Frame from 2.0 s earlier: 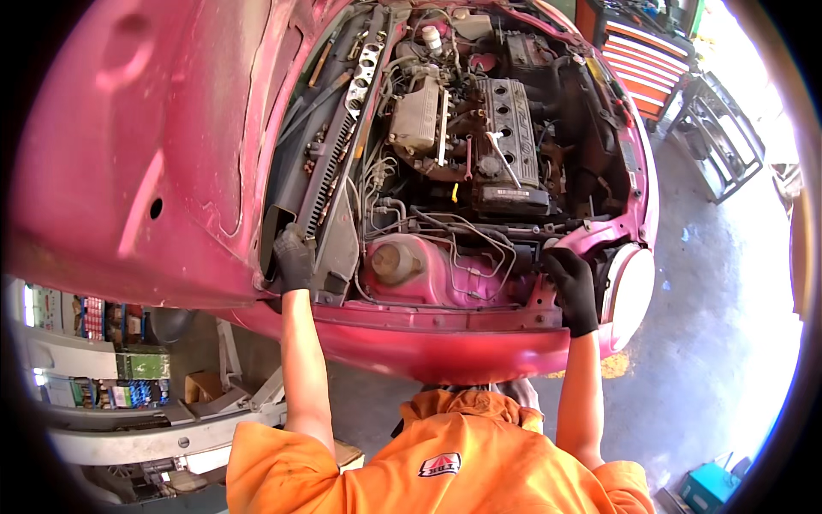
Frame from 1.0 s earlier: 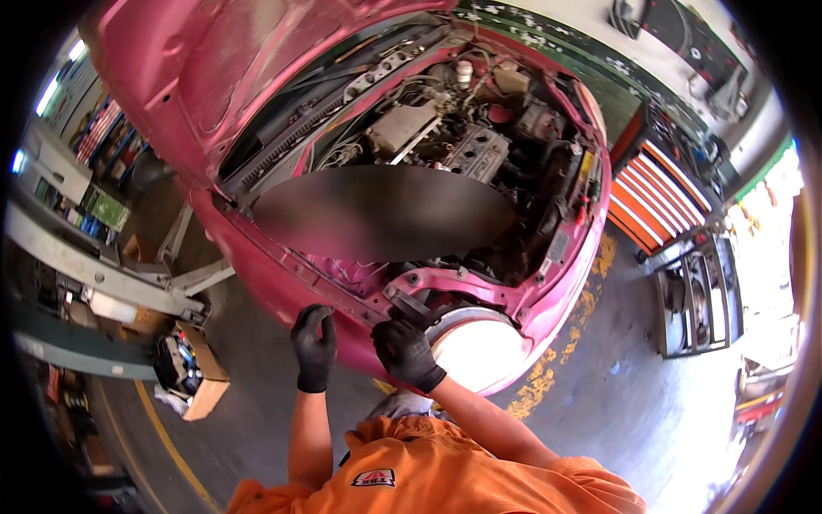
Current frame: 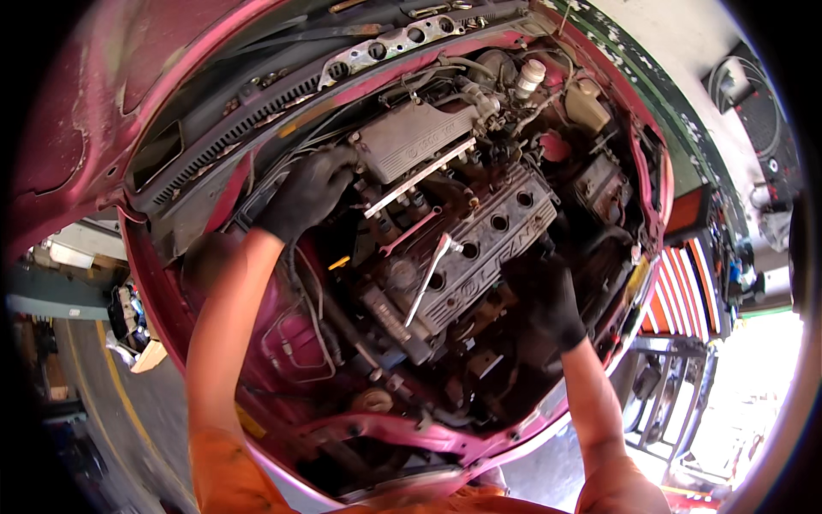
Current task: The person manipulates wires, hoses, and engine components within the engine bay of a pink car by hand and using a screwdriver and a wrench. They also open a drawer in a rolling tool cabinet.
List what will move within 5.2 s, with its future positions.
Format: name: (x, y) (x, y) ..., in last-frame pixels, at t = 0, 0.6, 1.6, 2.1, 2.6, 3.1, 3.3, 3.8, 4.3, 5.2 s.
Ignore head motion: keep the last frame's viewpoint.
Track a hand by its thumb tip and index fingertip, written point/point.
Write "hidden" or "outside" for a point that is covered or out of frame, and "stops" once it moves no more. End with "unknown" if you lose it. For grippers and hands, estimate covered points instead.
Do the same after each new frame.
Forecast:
left hand: (347, 172)/(354, 159) (381, 118)/(369, 123) (400, 101)/(391, 100) (404, 95)/(404, 87) (412, 102)/(410, 100) (413, 92)/(408, 93) (410, 95)/(405, 96) (409, 95)/(402, 94) (397, 93)/(394, 84) (456, 112)/(447, 97)
right hand: (513, 282)/(506, 271) (505, 115)/(500, 110) (411, 106)/(409, 99) (409, 105)/(406, 102) (421, 103)/(424, 101) (413, 97)/(409, 93) (413, 97)/(404, 89) (409, 84)/(403, 82) (421, 96)/(416, 93) (432, 109)/(420, 98)

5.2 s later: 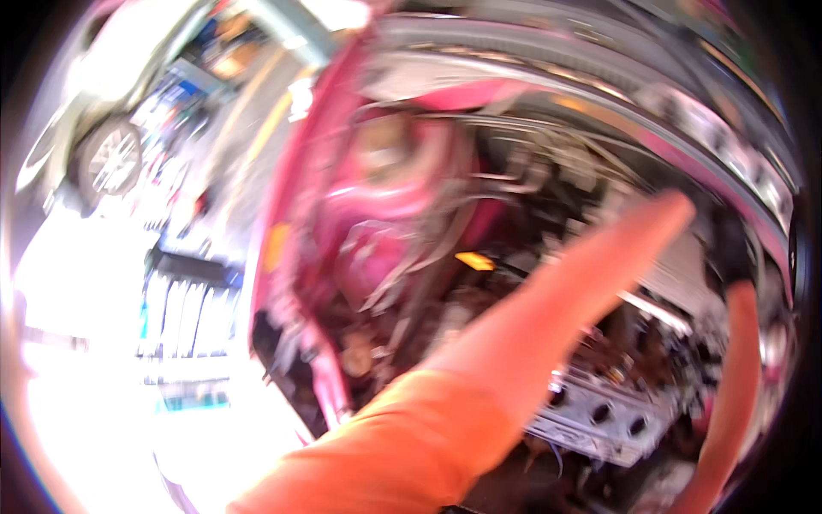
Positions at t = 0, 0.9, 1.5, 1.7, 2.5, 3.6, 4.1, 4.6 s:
long screwdriver with green and yellow handle: hidden hidden hidden hidden outside hidden (752, 298) (740, 295)
left hand: (707, 288)/(717, 264) (700, 272)/(713, 250) (687, 223)/(712, 208) (686, 229)/(709, 216) (339, 467)/(367, 452) (703, 276)/(721, 262) (685, 228)/(689, 218) (682, 231)/(688, 223)
right hand: (697, 256)/(700, 232) (705, 257)/(704, 234) (707, 240)/(701, 226) (740, 302)/(740, 286) outside unknown

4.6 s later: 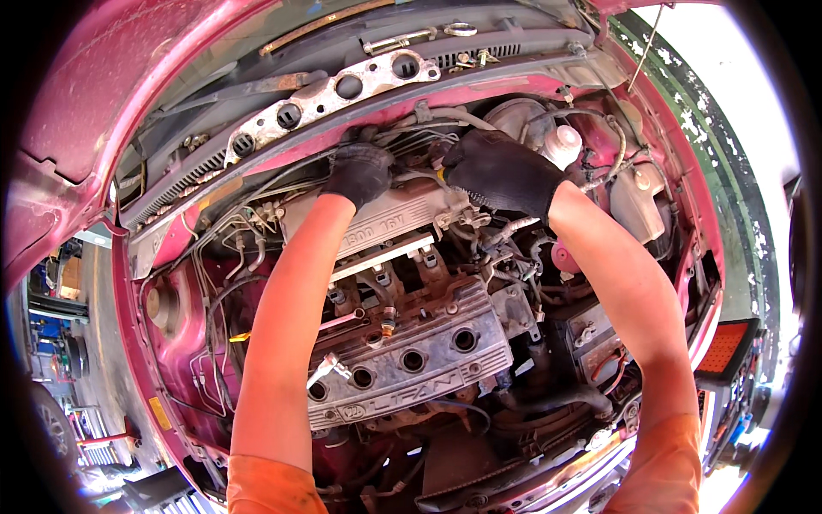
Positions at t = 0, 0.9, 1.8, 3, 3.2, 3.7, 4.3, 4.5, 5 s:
long screwdriver with green and yellow handle: (441, 171) (434, 172) hidden (450, 164) (444, 164) (444, 163) (452, 166) (459, 162) (451, 163)
left hand: (385, 173)/(390, 161) (383, 169)/(387, 158) (359, 166)/(357, 157) (380, 179)/(380, 164) (392, 188)/(383, 167) (389, 187)/(388, 166) (385, 182)/(383, 171) (392, 183)/(390, 167) (396, 178)/(384, 162)
right hand: (470, 186)/(455, 178) (456, 191)/(447, 174) (459, 172)/(449, 162) (464, 176)/(464, 162) (468, 175)/(468, 169) (456, 172)/(452, 157) (471, 178)/(457, 165) (473, 166)/(460, 150) (482, 154)/(477, 147)

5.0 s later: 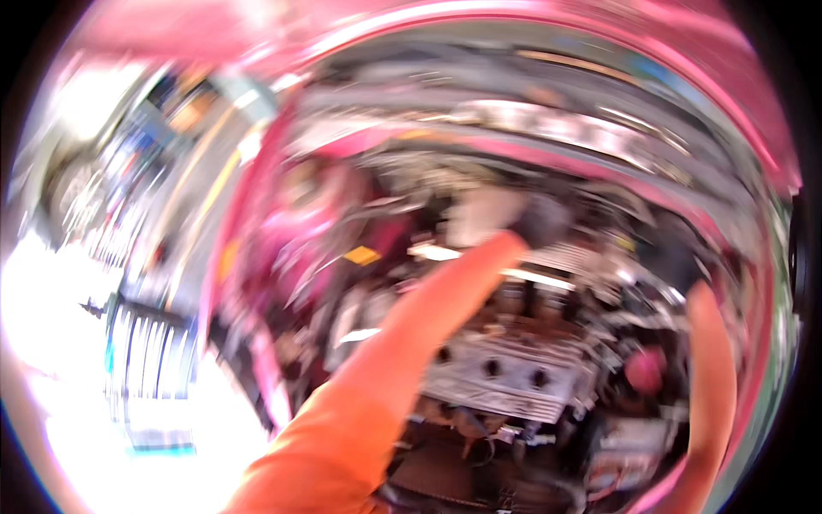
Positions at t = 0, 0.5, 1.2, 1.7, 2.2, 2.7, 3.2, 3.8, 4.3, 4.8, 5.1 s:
long screwdriver with green and yellow handle: (624, 242) hidden hidden hidden hidden hidden hidden hidden (620, 267) (611, 256) (610, 259)
left hand: (574, 223)/(573, 204) (574, 215)/(572, 188) (572, 203)/(569, 180) (573, 201)/(571, 177) (574, 197)/(572, 175) (571, 194)/(571, 175) (564, 192)/(564, 173) (564, 215)/(562, 194) (565, 194)/(575, 188) (568, 220)/(573, 198) (559, 212)/(564, 201)
right hand: (648, 251)/(648, 243) (661, 259)/(658, 246) (654, 270)/(652, 261) (652, 272)/(651, 267) (649, 272)/(647, 269) (653, 273)/(652, 264) (647, 277)/(649, 258) (636, 288)/(641, 256) (624, 287)/(624, 265) (616, 285)/(617, 278) (613, 283)/(615, 277)

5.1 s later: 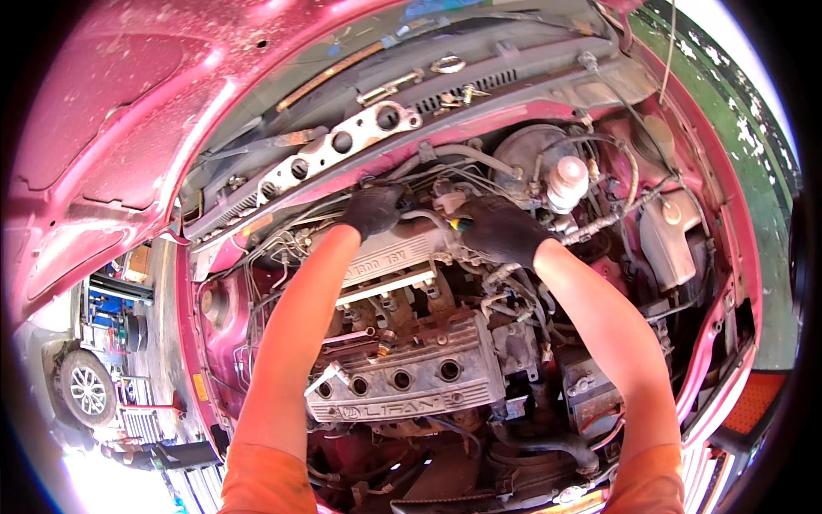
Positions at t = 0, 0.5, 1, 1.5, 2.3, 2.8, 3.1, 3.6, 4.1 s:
long screwdriver with green and yellow handle: (456, 224) (456, 202) (454, 204) (451, 208) (477, 211) (538, 232) (405, 345) (418, 372) (419, 374)
left hand: (396, 211)/(400, 197) (407, 209)/(410, 198) (409, 205)/(412, 194) (391, 193)/(394, 192) (396, 203)/(392, 203) (415, 234)/(418, 214) (429, 354)/(432, 353) (431, 375)/(430, 375) (433, 378)/(431, 374)
right hand: (472, 243)/(474, 235) (476, 213)/(470, 202) (475, 214)/(471, 202) (466, 217)/(457, 206) (491, 225)/(480, 205) (548, 277)/(540, 237) (482, 186)/(476, 174) (450, 170)/(445, 166) (447, 175)/(445, 172)

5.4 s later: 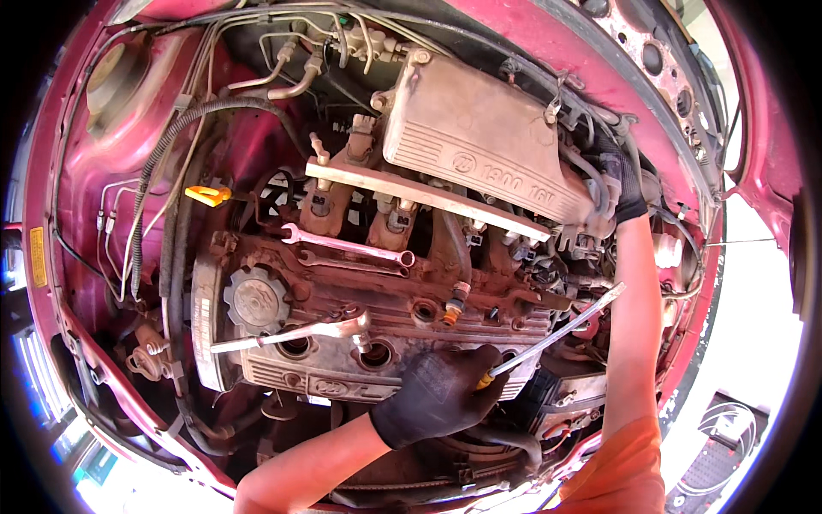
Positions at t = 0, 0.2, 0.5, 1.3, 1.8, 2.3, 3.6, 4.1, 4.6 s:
long screwdriver with green and yellow handle: (493, 373) (491, 373) (475, 327) (712, 238) (698, 185) (691, 186) (744, 233) (545, 194) (521, 227)
left hand: (498, 380)/(499, 364) (504, 378)/(500, 365) (510, 332)/(511, 331) (551, 141)/(561, 126) (571, 151)/(588, 140) (561, 148)/(562, 140) (560, 137)/(560, 128) (576, 190)/(578, 207) (546, 232)/(548, 246)
right hand: (607, 143)/(600, 127) (617, 160)/(612, 148) (597, 284)/(598, 253) (714, 265)/(729, 250) (713, 205)/(715, 188) (708, 202)/(711, 193) (760, 260)/(767, 250) (621, 173)/(623, 154) (595, 154)/(584, 137)

